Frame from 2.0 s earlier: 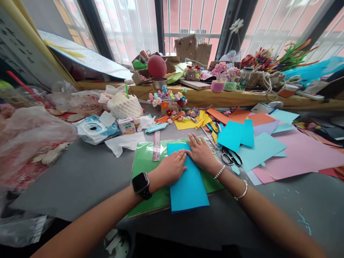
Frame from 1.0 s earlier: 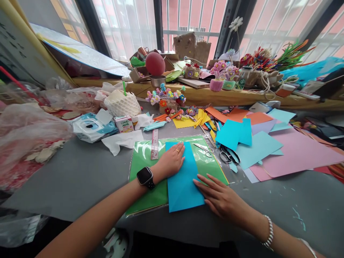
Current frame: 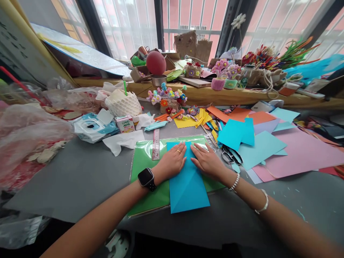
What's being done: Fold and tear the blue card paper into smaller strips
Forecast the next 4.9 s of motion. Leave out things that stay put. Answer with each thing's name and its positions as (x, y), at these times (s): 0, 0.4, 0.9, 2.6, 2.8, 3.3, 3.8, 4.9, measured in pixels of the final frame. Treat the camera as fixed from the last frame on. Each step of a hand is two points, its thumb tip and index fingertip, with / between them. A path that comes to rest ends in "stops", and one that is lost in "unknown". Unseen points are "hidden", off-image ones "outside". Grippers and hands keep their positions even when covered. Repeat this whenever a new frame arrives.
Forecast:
blue card paper sheet with creases: (186, 178) (186, 178) (186, 178) (187, 178) (189, 179) (205, 177) (183, 173) (212, 170)
left hand: (187, 159)/(187, 148) (187, 158)/(187, 147) (187, 159)/(187, 148) (190, 158)/(197, 157) (188, 162)/(197, 156) (197, 153)/(198, 154) (180, 154)/(178, 156) (167, 153)/(165, 157)
right hand: (191, 160)/(189, 149) (193, 157)/(190, 146) (207, 193)/(197, 176) (226, 232)/(215, 222) (226, 210)/(216, 204) (203, 153)/(201, 156) (218, 156)/(217, 160) (220, 153)/(219, 156)

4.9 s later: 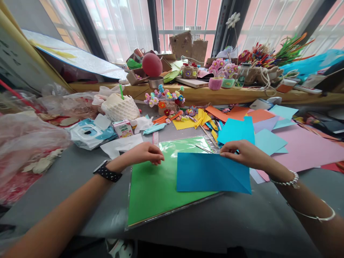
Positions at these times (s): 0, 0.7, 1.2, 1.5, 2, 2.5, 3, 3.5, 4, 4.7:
blue card paper sheet with creases: (213, 172) (182, 184) (200, 178) (204, 176) (187, 185) (197, 181) (209, 146) (202, 147) (198, 148) (199, 142)
left hand: (166, 157)/(164, 161) (187, 163)/(187, 166) (179, 162)/(178, 166) (160, 148)/(161, 149) (186, 165)/(187, 170) (186, 166)/(187, 170) (171, 160)/(173, 159) (189, 152)/(185, 157) (188, 148)/(180, 143) (194, 164)/(192, 149)
right hand: (220, 154)/(220, 158) (224, 151)/(225, 156) (212, 160)/(212, 163) (218, 158)/(218, 162) (223, 158)/(220, 161) (212, 163)/(208, 165) (231, 144)/(229, 147) (219, 148)/(217, 149) unknown

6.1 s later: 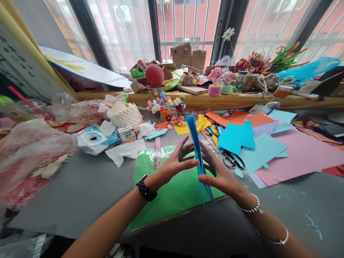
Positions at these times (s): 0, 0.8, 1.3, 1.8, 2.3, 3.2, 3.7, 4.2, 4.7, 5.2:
blue card paper sheet with creases: (199, 156) (205, 149) (200, 137) (206, 120) (215, 115) (223, 127) (224, 129) (224, 132) stops
left hand: (199, 161)/(193, 134) (182, 148)/(183, 135) (174, 138)/(175, 135) (179, 117)/(183, 109) (200, 105)/(201, 73) (219, 113)/(218, 112) (219, 114)/(217, 113) (218, 115)/(218, 114) stops
right hand: (197, 178)/(200, 141) (229, 160)/(212, 147) (231, 133)/(228, 116) (230, 106)/(227, 100) (235, 106)/(230, 106) (228, 113)/(219, 110) (228, 113)/(220, 112) (230, 112)/(220, 113) stops

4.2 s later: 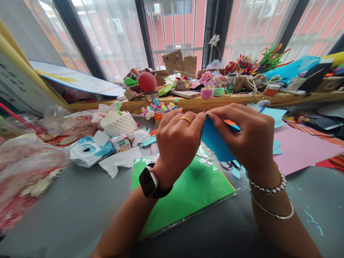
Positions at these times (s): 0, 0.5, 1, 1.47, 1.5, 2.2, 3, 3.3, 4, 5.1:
blue card paper sheet with creases: (212, 135) (212, 135) (212, 135) (212, 134) (212, 134) (212, 135) (206, 160) (206, 155) (206, 156) (207, 153)
left hand: (204, 119)/(206, 118) (205, 121)/(207, 118) (204, 120)/(207, 117) (205, 120)/(207, 117) (206, 120)/(207, 117) (206, 119)/(206, 118) (193, 126)/(194, 124) (195, 126)/(195, 124) (190, 140)/(178, 140) (190, 139)/(167, 146)
right hand: (215, 116)/(207, 117) (217, 116)/(207, 117) (217, 116)/(207, 116) (217, 116)/(206, 116) (217, 116)/(206, 117) (216, 117)/(207, 116) (228, 120)/(231, 124) (227, 119)/(233, 126) (227, 116)/(229, 119) (230, 109)/(230, 114)

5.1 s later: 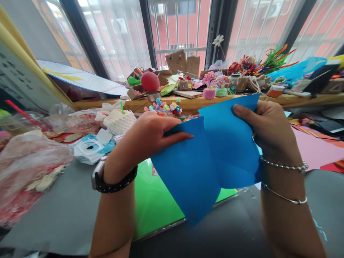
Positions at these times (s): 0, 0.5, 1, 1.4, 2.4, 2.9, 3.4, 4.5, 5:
blue card paper sheet with creases: (210, 153) (212, 125) (204, 117) (207, 120) (208, 122) (204, 122) (205, 119) stops
left hand: (193, 138)/(170, 145) (184, 107)/(181, 94) (176, 100)/(174, 103) (177, 99)/(173, 101) (179, 101)/(174, 99) (183, 106)/(174, 95) (183, 104)/(174, 95) (178, 100)/(170, 95) (178, 101)/(170, 95)
right hand: (234, 109)/(234, 114) (254, 93)/(250, 100) (246, 102)/(243, 103) (243, 101)/(240, 103) (236, 103)/(232, 105) (234, 103)/(233, 104) (237, 103)/(233, 104) (235, 105)/(233, 106) (232, 106)/(231, 107)

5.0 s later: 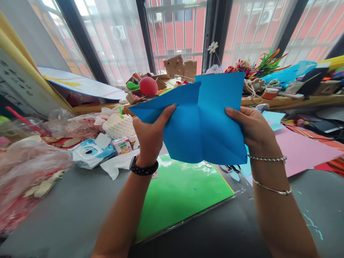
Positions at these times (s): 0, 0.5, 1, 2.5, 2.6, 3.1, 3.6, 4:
blue card paper sheet with creases: (199, 120) (199, 113) (201, 118) (200, 95) (200, 97) (196, 96) (203, 95) (194, 91)
left hand: (173, 107)/(165, 102) (178, 111)/(172, 101) (175, 109)/(169, 102) (173, 109)/(170, 110) (173, 110)/(170, 113) (172, 109)/(171, 115) (177, 112)/(174, 106) (172, 110)/(171, 118)
right hand: (225, 110)/(224, 111) (229, 108)/(228, 107) (228, 108)/(227, 109) (232, 103)/(230, 110) (231, 103)/(229, 111) (227, 106)/(224, 112) stops

